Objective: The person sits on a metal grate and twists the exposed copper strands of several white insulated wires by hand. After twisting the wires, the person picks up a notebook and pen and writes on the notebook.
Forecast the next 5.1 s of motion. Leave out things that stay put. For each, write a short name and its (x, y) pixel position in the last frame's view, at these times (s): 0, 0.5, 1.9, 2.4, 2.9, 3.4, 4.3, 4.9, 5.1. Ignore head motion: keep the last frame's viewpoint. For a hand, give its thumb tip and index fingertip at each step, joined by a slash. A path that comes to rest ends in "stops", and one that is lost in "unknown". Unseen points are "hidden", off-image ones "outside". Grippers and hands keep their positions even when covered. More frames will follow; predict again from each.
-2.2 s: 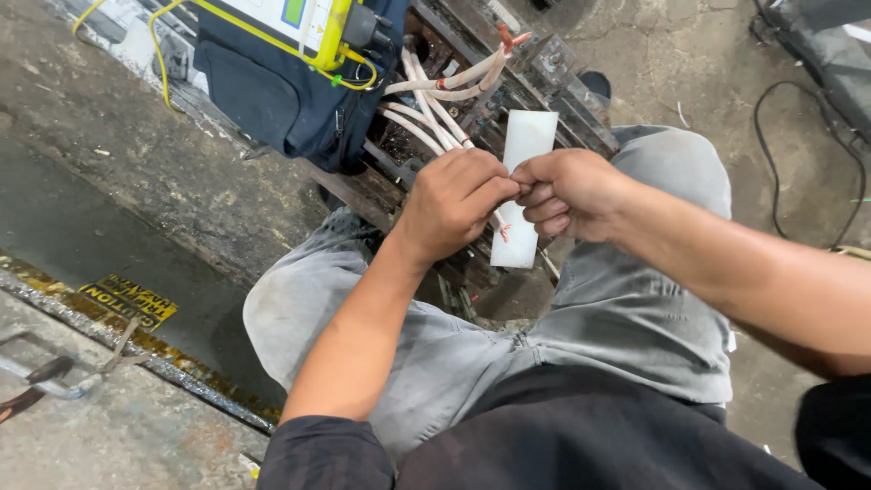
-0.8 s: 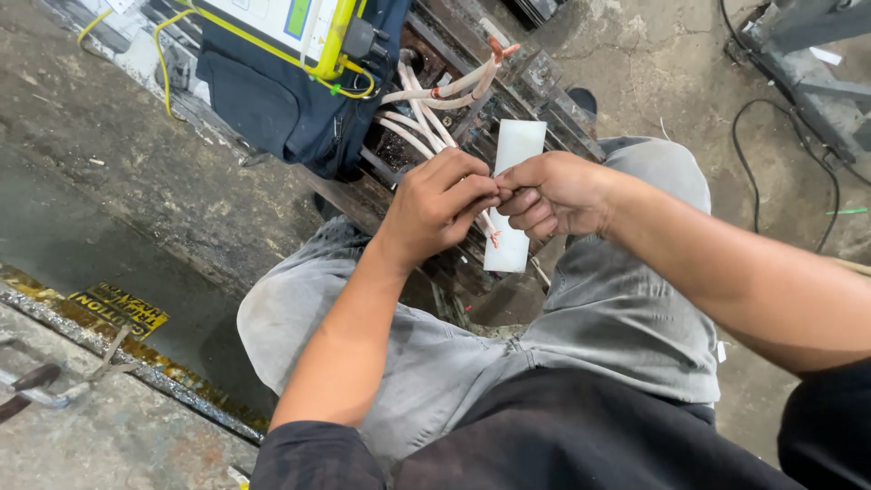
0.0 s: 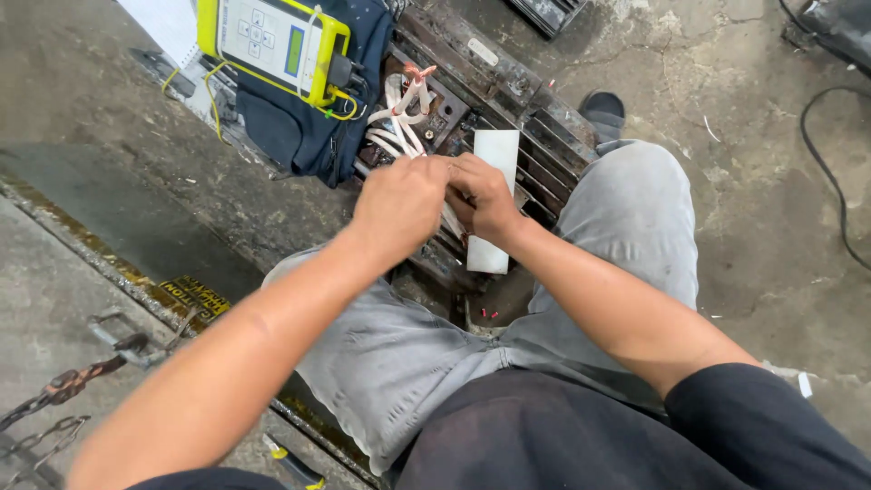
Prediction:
pair of white insulated wires with twisted copper ends: (412, 139) (417, 149) (427, 159) (421, 150) (420, 159) (416, 158) (431, 146) (444, 166) (444, 166)
left hand: (436, 184)/(434, 177) (425, 194)/(431, 207) (437, 203)/(423, 183) (471, 183)/(469, 180) (454, 191)/(448, 203) (441, 192)/(435, 209) (496, 188)/(490, 180) (300, 327)/(273, 316) (320, 359)/(290, 345)
right hand: (437, 181)/(428, 180) (434, 194)/(418, 184) (461, 195)/(451, 152) (480, 177)/(481, 178) (476, 192)/(485, 197) (462, 191)/(468, 202) (498, 172)/(497, 166) (619, 149)/(611, 138) (696, 219)/(704, 192)

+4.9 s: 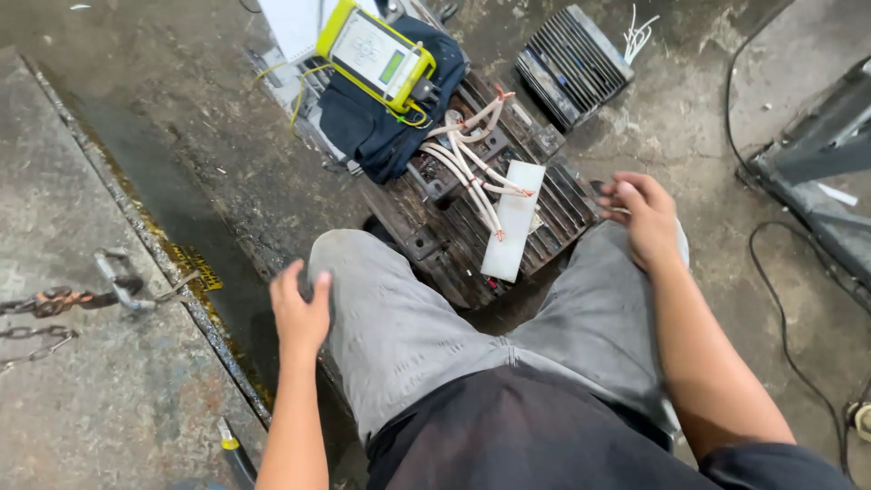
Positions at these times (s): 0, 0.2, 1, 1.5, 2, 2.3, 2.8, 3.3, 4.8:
blue-edged spiral notebook: (297, 16) (297, 16) (297, 16) (297, 16) (297, 16) (308, 2) (299, 12) (302, 148) (630, 327)
black and silver pen: outside outside outside outside outside outside outside (263, 166) (833, 324)
left hand: (324, 278)/(300, 264) (334, 312)/(300, 303) (353, 319)/(310, 303) (327, 279)/(334, 275) (285, 26)/(283, 29) (334, 10)/outside outside (269, 149)/(275, 142) (590, 326)/(591, 293)
right hand: (622, 185)/(615, 178) (675, 246)/(682, 226) (672, 268)/(681, 249) (660, 251)/(659, 241) (551, 205)/(541, 202) (422, 200)/(414, 199) (414, 200)/(406, 195) (430, 203)/(421, 201) outside

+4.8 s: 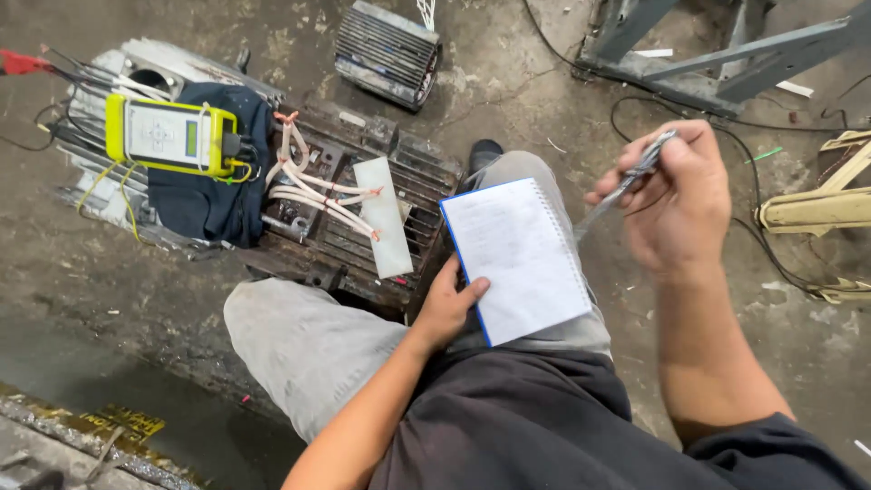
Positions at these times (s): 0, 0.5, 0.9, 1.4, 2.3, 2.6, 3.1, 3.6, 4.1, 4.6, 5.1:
black and silver pen: (627, 182) (609, 210) (570, 236) (561, 285) (546, 293) (548, 294) (548, 296) (552, 298) (554, 298) (562, 297) (569, 290)
left hand: (486, 279)/(479, 248) (496, 279)/(481, 238) (506, 284)/(495, 244) (502, 294)/(487, 246) stops
right hand: (667, 142)/(660, 146) (689, 158)/(618, 196) (595, 212)/(539, 221) (514, 276)/(530, 271) (502, 285)/(524, 294) (502, 285)/(524, 294) (505, 282)/(527, 293) (510, 281)/(533, 294) (512, 280)/(531, 292) (521, 277)/(539, 290) (526, 279)/(542, 287)

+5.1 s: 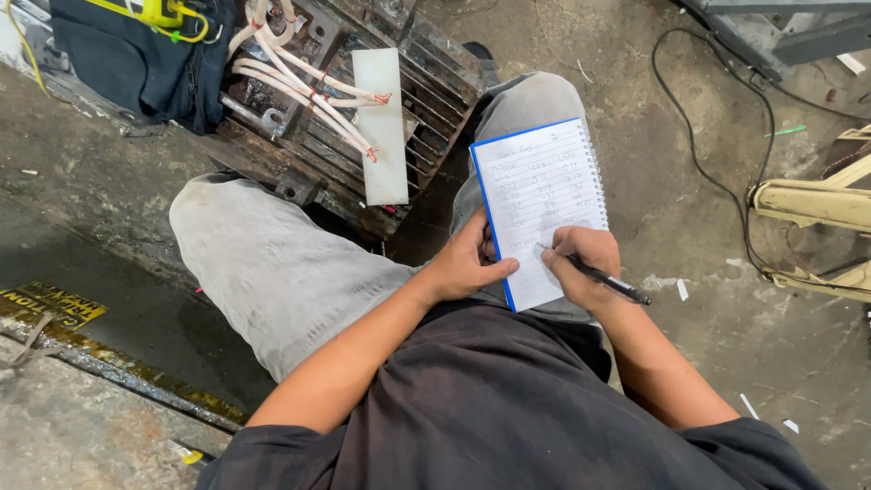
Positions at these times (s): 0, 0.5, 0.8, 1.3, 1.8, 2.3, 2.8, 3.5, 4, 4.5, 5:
blue-edged spiral notebook: (542, 214) (541, 212) (539, 212) (538, 212) (541, 211) (520, 184) (522, 112) (529, 114) (529, 112) (534, 108) (542, 96)
black and silver pen: (595, 275) (603, 275) (599, 275) (602, 276) (640, 261) (608, 224) (604, 129) (620, 127) (616, 121) (616, 118) (616, 101)
left hand: (515, 264)/(507, 199) (513, 263)/(506, 200) (516, 263)/(511, 198) (512, 263)/(506, 201) (512, 261)/(506, 199) (505, 205)/(508, 180) (504, 133)/(506, 108) (511, 127)/(511, 106) (511, 126)/(511, 108) (517, 123)/(517, 107) (523, 114)/(523, 100)
right hand: (546, 250)/(563, 263) (556, 245)/(574, 261) (556, 243)/(571, 260) (559, 244)/(575, 261) (587, 232)/(607, 244) (562, 201)/(571, 192) (559, 127)/(575, 124) (575, 122)/(596, 123) (580, 115)/(601, 115) (585, 112)/(608, 113) (592, 98)/(615, 99)

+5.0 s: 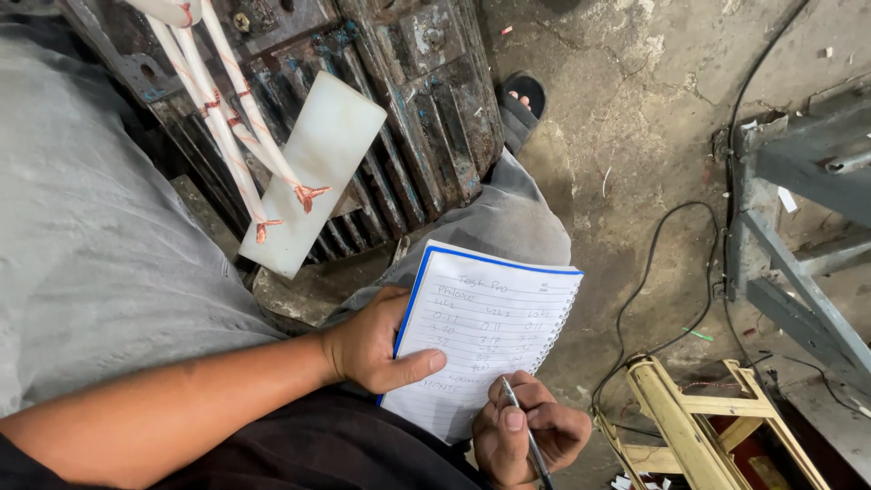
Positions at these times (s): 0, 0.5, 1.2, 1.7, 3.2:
blue-edged spiral notebook: (476, 343) (481, 332) (478, 319) (444, 357) (403, 397)
black and silver pen: (528, 440) (533, 423) (544, 427) (523, 472) (474, 489)
left hand: (437, 356)/(461, 316) (442, 347)/(465, 307) (442, 327)/(470, 285) (427, 352)/(419, 324) (378, 389)/(396, 348)
right hand: (513, 411)/(533, 425) (520, 399)/(539, 414) (523, 382)/(545, 400) (497, 405)/(519, 425) (434, 410)/(448, 445)

